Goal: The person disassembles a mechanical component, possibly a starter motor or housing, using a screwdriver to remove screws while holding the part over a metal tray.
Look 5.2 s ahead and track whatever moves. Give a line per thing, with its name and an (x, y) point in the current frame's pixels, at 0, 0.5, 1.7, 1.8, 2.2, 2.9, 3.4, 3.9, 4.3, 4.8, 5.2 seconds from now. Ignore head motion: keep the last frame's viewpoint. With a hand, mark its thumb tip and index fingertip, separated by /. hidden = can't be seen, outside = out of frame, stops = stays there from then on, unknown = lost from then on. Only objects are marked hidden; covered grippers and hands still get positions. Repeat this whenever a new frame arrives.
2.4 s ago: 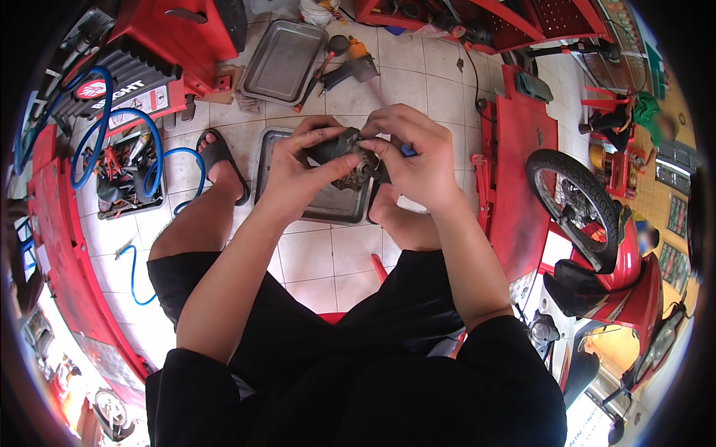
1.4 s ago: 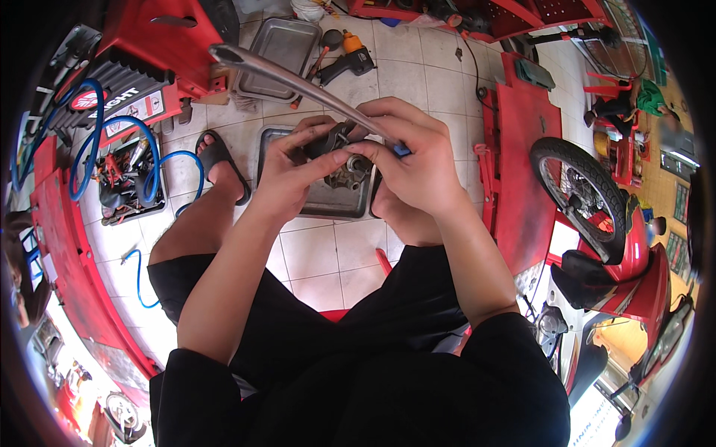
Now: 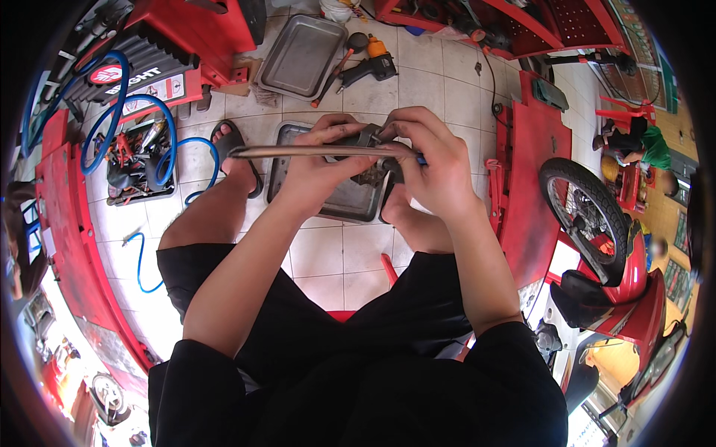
long blue-handled screwdriver: (352, 151) (356, 174) (341, 153) (336, 149) (357, 159) (356, 108) (365, 92) (350, 103) (436, 97) (442, 85) (478, 137)
left hand: (375, 162)/(369, 132) (374, 160)/(369, 131) (368, 162)/(366, 131) (370, 164)/(367, 133) (368, 161)/(366, 131) (371, 155)/(365, 129) (369, 152)/(365, 123) (367, 150)/(363, 125) (356, 143)/(360, 127) (344, 142)/(365, 124) (371, 151)/(373, 123)
right hand: (396, 146)/(396, 132) (392, 147)/(395, 133) (389, 149)/(394, 137) (382, 150)/(390, 139) (383, 148)/(392, 130) (376, 143)/(393, 137) (377, 139)/(394, 133) (376, 141)/(392, 132) (408, 113)/(400, 103) (437, 111)/(423, 85) (497, 192)/(504, 162)

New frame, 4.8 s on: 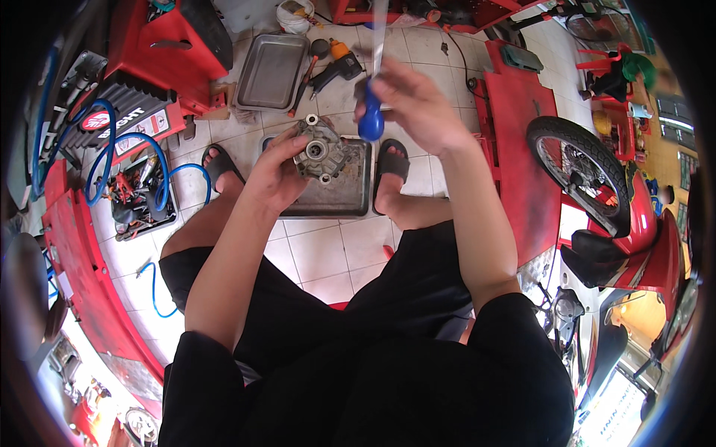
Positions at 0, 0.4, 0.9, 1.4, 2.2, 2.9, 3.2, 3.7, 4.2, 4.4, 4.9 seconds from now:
dark metal starter motor: (318, 150) (316, 136) (332, 147) (338, 152) (336, 152) (327, 151) (322, 144) (328, 145) (323, 147) (327, 150) (332, 149)
long blue-handled screwdriver: (376, 65) (425, 104) (471, 226) (456, 222) (452, 217) (476, 232) (469, 229) (457, 216) (469, 243) (471, 237) (454, 236)
left hand: (301, 137)/(321, 119) (324, 139)/(323, 115) (345, 159)/(342, 128) (351, 164)/(350, 133) (352, 162)/(348, 134) (336, 158)/(334, 133) (333, 151)/(328, 129) (342, 152)/(336, 126) (336, 156)/(333, 132) (339, 159)/(336, 135) (344, 163)/(341, 134)
right hand: (373, 89)/(363, 71) (456, 152)/(458, 121) (512, 285)/(514, 259) (503, 281)/(503, 254) (497, 280)/(496, 253) (507, 263)/(523, 239) (508, 266)/(532, 246) (508, 267)/(540, 237) (509, 287)/(539, 272) (512, 274)/(535, 262) (483, 301)/(493, 277)

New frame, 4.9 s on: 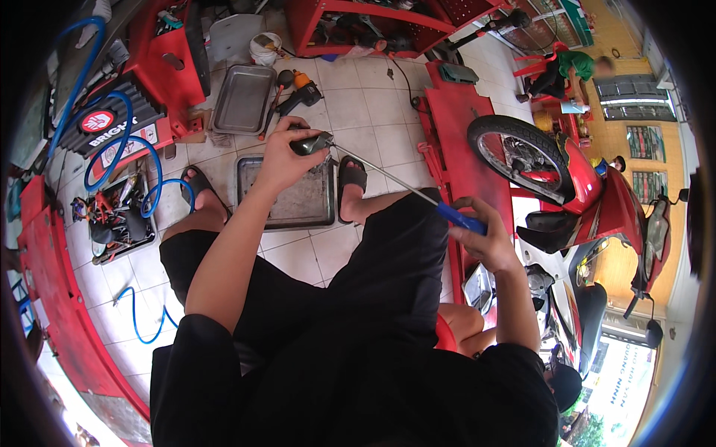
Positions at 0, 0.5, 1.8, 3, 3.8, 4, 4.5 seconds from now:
dark metal starter motor: (313, 145) (314, 144) (309, 143) (309, 156) stops
long blue-handled screwdriver: (416, 192) (420, 183) (409, 184) (376, 65) (378, 91) (385, 90) (384, 91)
left hand: (323, 155)/(320, 133) (324, 152)/(321, 133) (322, 149)/(316, 130) (304, 142)/(307, 141) (307, 147)/(309, 145) stops
right hand: (451, 236)/(454, 220) (461, 219)/(487, 194) (450, 219)/(461, 202) (345, 83)/(346, 67) (344, 116)/(348, 79) (346, 115)/(346, 68) (349, 109)/(351, 73)

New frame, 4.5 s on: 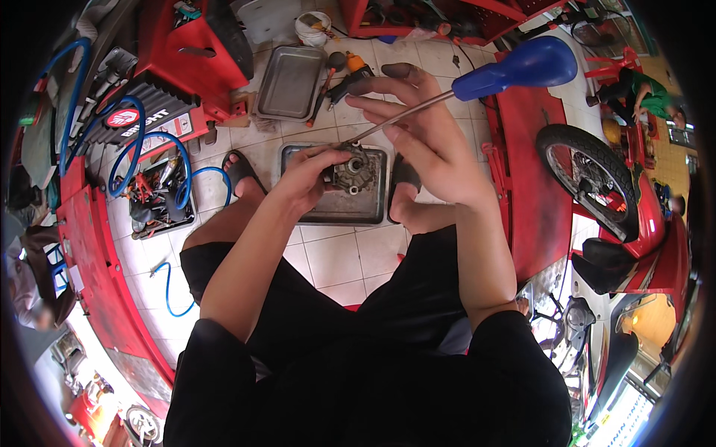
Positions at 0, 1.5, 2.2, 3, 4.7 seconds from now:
dark metal starter motor: (350, 168) (348, 162) (341, 146) (340, 143) (346, 156)
long blue-handled screwdriver: (434, 101) (448, 116) (527, 175) (464, 213) (452, 232)
left hand: (344, 154)/(349, 151) (341, 148)/(347, 145) (355, 151)/(348, 132) (354, 153)/(349, 125) (358, 166)/(358, 139)
right hand: (383, 125)/(389, 71) (390, 92)/(443, 24) (532, 157)/(532, 148) (490, 273)/(496, 232) (490, 259)/(469, 248)

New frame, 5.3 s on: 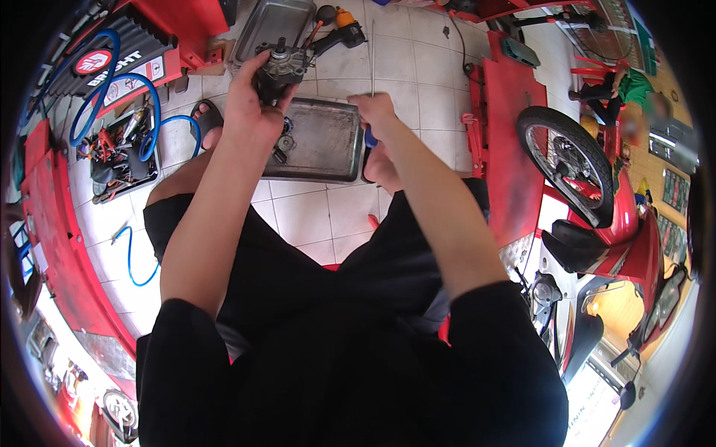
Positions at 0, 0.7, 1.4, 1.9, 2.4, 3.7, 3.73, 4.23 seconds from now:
dark metal starter motor: (281, 72) (279, 74) (286, 79) (290, 85) (297, 83) (305, 84) (305, 84) (305, 70)
long blue-handled screwdriver: (371, 98) (360, 126) hidden hidden (450, 52) (429, 58) (425, 57) (424, 71)
left hand: (264, 57)/(269, 58) (255, 62)/(265, 61) (266, 68)/(271, 68) (280, 68)/(290, 67) (288, 66)/(291, 63) (294, 69)/(290, 60) (293, 71)/(290, 62) (290, 63)/(291, 48)
right hand: (353, 107)/(353, 115) (350, 137)/(356, 140) (349, 144)/(359, 148) (367, 87)/(368, 81) (369, 65)/(369, 59) (339, 103)/(340, 88) (339, 105)/(340, 90) (318, 109)/(321, 92)

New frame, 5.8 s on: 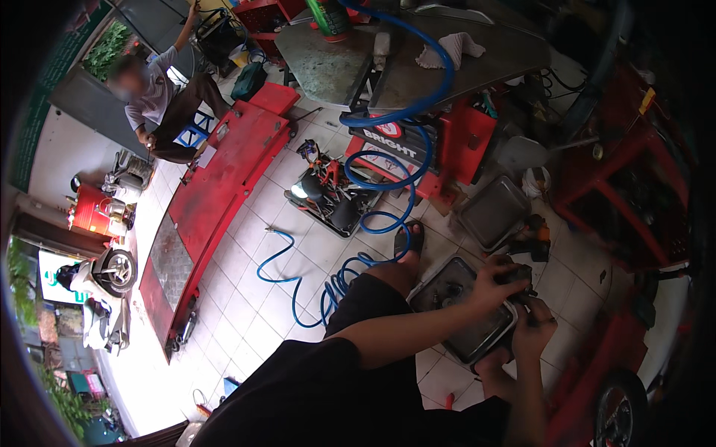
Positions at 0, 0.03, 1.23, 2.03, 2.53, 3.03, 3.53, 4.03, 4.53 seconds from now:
long blue-handled screwdriver: hidden hidden (494, 318) (487, 348) (502, 332) (498, 327) (494, 323) (491, 325) (496, 333)

